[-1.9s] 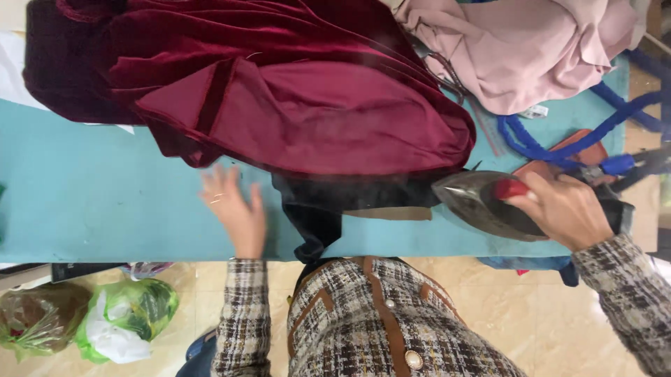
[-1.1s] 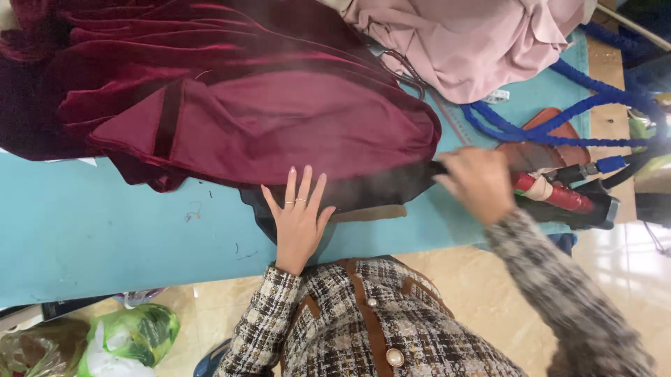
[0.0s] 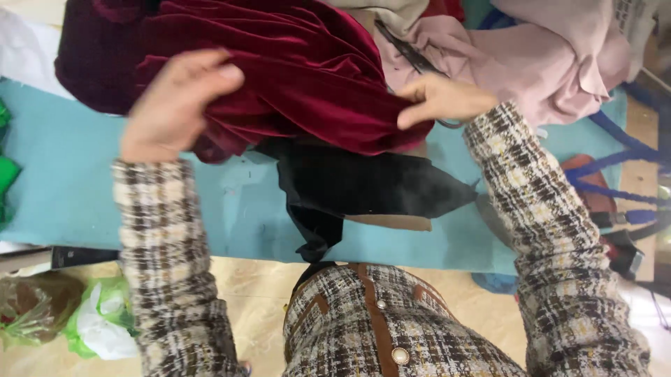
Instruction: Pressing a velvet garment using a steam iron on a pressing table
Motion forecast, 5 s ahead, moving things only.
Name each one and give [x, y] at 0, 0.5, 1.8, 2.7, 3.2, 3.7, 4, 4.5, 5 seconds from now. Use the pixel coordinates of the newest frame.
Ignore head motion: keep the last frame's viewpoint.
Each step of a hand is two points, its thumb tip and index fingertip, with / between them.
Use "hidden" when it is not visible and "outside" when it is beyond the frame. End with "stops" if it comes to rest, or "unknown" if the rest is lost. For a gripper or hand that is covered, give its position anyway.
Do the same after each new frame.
steam iron with red handle: [608, 246] [608, 246] [608, 246] [608, 246] [527, 230] [332, 185] [338, 181] [456, 205] [315, 179]
burgundy velvet garment: [262, 79] [259, 77] [279, 110] stops
left hand: [236, 74]/[231, 51] [176, 57]/[173, 68] [272, 178]/[281, 168] [324, 203]/[321, 182] [246, 195]/[241, 178] [234, 197]/[234, 187] [229, 196]/[234, 188] [222, 199]/[233, 192] [217, 195]/[223, 192]
right hand: [397, 126]/[385, 121] [423, 70]/[428, 70] [456, 185]/[459, 180] [488, 198]/[498, 188] [535, 226]/[572, 237] [315, 202]/[331, 174] [313, 200]/[336, 175] [451, 219]/[476, 201] [284, 198]/[305, 171]

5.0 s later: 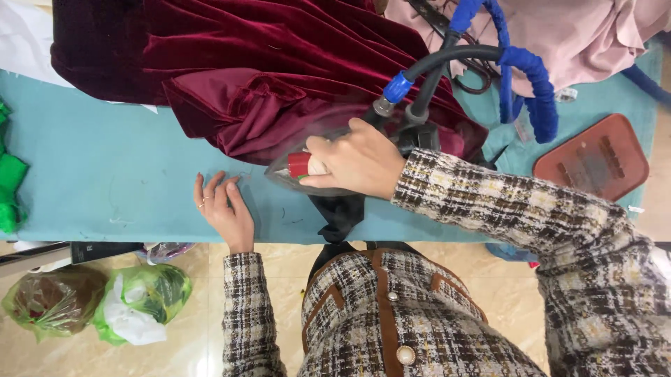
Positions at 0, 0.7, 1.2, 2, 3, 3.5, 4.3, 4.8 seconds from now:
steam iron with red handle: [341, 162] [561, 194] [589, 192] [632, 202] stops
burgundy velvet garment: [278, 79] [278, 79] [278, 79] [286, 73] [293, 89] [292, 84] [274, 68] [234, 98]
left hand: [230, 184]/[236, 180] [322, 177]/[321, 162] [336, 180]/[338, 164] [299, 165]/[303, 158] [281, 135]/[285, 130] [280, 137]/[282, 127] [374, 106]/[382, 108] [81, 187]/[109, 193]
right hand: [303, 183]/[324, 154] [549, 197]/[577, 175] [567, 169]/[587, 149] [489, 119]/[487, 109] [483, 92]/[481, 83] [483, 92]/[483, 76] [436, 103]/[425, 74] [321, 109]/[314, 96]

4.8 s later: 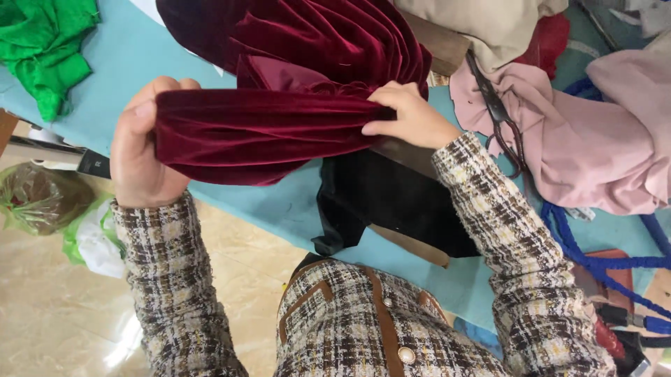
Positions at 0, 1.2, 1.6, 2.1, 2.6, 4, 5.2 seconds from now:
steam iron with red handle: [616, 346] [616, 346] [616, 346] [616, 346] [616, 346] [616, 346] [548, 311]
burgundy velvet garment: [294, 89] [396, 67] [374, 108] [371, 110] [370, 113] [377, 106] [365, 101]
left hand: [153, 105]/[168, 120] [350, 43]/[353, 39] [326, 148]/[332, 143] [316, 159]/[325, 154] [318, 162]/[326, 157] [321, 162]/[329, 158] [337, 192]/[331, 158]
right hand: [363, 130]/[362, 116] outside [493, 225]/[497, 220] [490, 235]/[494, 230] [486, 240]/[492, 237] [492, 240]/[497, 235] [541, 311]/[563, 305]

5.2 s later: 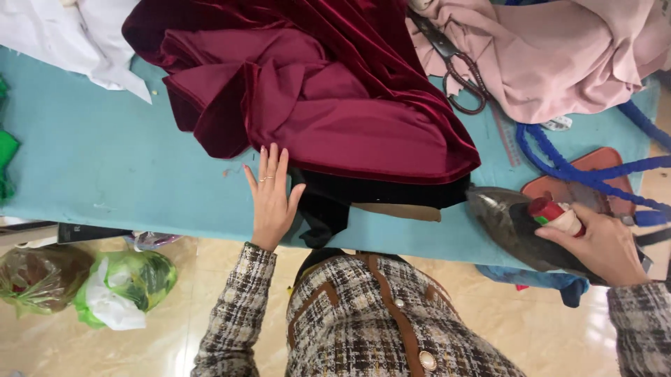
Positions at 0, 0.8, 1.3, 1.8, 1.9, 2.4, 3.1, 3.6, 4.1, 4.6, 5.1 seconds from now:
steam iron with red handle: [545, 232] [325, 186] [481, 204] [325, 158] [328, 158] [501, 192] [579, 224] [599, 229] stops
burgundy velvet garment: [309, 94] [309, 94] [309, 94] [309, 94] [309, 94] [309, 94] [309, 94] [308, 71] [305, 70] [287, 80] [303, 68]
left hand: [304, 183]/[286, 151] [261, 190]/[247, 171] [260, 188]/[250, 172] [259, 187]/[249, 172] [260, 187]/[250, 172] [317, 184]/[304, 155] [376, 203]/[375, 168] [377, 204]/[375, 173] [358, 151]/[420, 160] [299, 150]/[322, 134] [273, 121]/[297, 105]
right hand: [541, 233]/[561, 220] [319, 180]/[347, 152] [475, 207]/[512, 200] [292, 166]/[316, 140] [297, 164]/[320, 138] [481, 205]/[514, 188] [568, 223]/[601, 220] [469, 146]/[470, 140] [504, 50]/[456, 57] [421, 109]/[428, 93] [486, 49]/[487, 47]

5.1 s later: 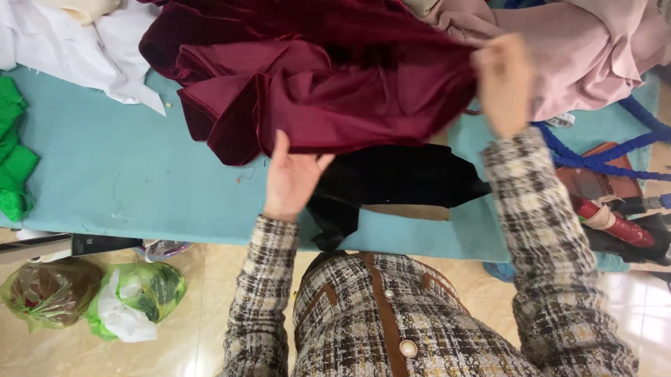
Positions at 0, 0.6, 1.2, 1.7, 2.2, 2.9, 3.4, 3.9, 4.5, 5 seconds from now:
steam iron with red handle: [610, 225] [610, 225] [610, 225] [610, 225] [565, 216] [379, 175] [457, 189] [426, 184] [454, 187] [568, 217]
burgundy velvet garment: [309, 79] [316, 90] [318, 95] [312, 98] [309, 103] [307, 95] stops
left hand: [281, 129]/[304, 113] [284, 144]/[301, 129] [286, 152]/[292, 139] [298, 154]/[289, 141] [296, 164]/[286, 153] [261, 181]/[256, 173] [258, 182]/[256, 174] [260, 180]/[259, 173] [255, 183]/[250, 172] [384, 204]/[376, 167]
right hand: [484, 54]/[484, 52] [501, 135]/[499, 133] [484, 146]/[500, 129] [474, 172]/[496, 153] [562, 224]/[568, 198] [350, 183]/[367, 162] [439, 194]/[461, 179] [395, 190]/[418, 175] [433, 193]/[444, 179] [571, 202]/[583, 203]

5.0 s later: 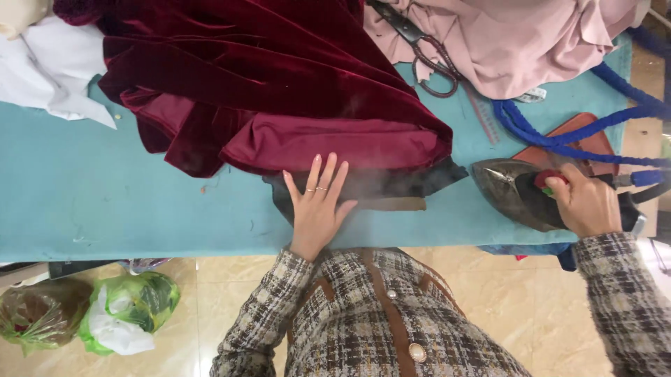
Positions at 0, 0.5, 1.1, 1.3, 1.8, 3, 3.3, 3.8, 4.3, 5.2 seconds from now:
steam iron with red handle: [545, 196] [560, 205] stops
burgundy velvet garment: [267, 89] [267, 89] [271, 80] [273, 81] [258, 86] [297, 85] [295, 86] [299, 88] [289, 91] [292, 92]
left hand: [359, 200]/[347, 163] [360, 198]/[353, 167] [322, 166]/[375, 143] [287, 152]/[311, 135] [269, 162]/[292, 143] [235, 135]/[243, 121] [238, 141]/[238, 128] [241, 157]/[240, 144] [238, 154]/[238, 142] [234, 152]/[236, 141]
right hand: [549, 178]/[561, 178] [437, 151]/[447, 119] [449, 52]/[412, 58] [451, 76]/[408, 66] [345, 121]/[347, 98] [434, 147]/[459, 117] [439, 140]/[449, 119] [469, 146]/[478, 132] [409, 129]/[405, 118] [381, 109]/[382, 95]

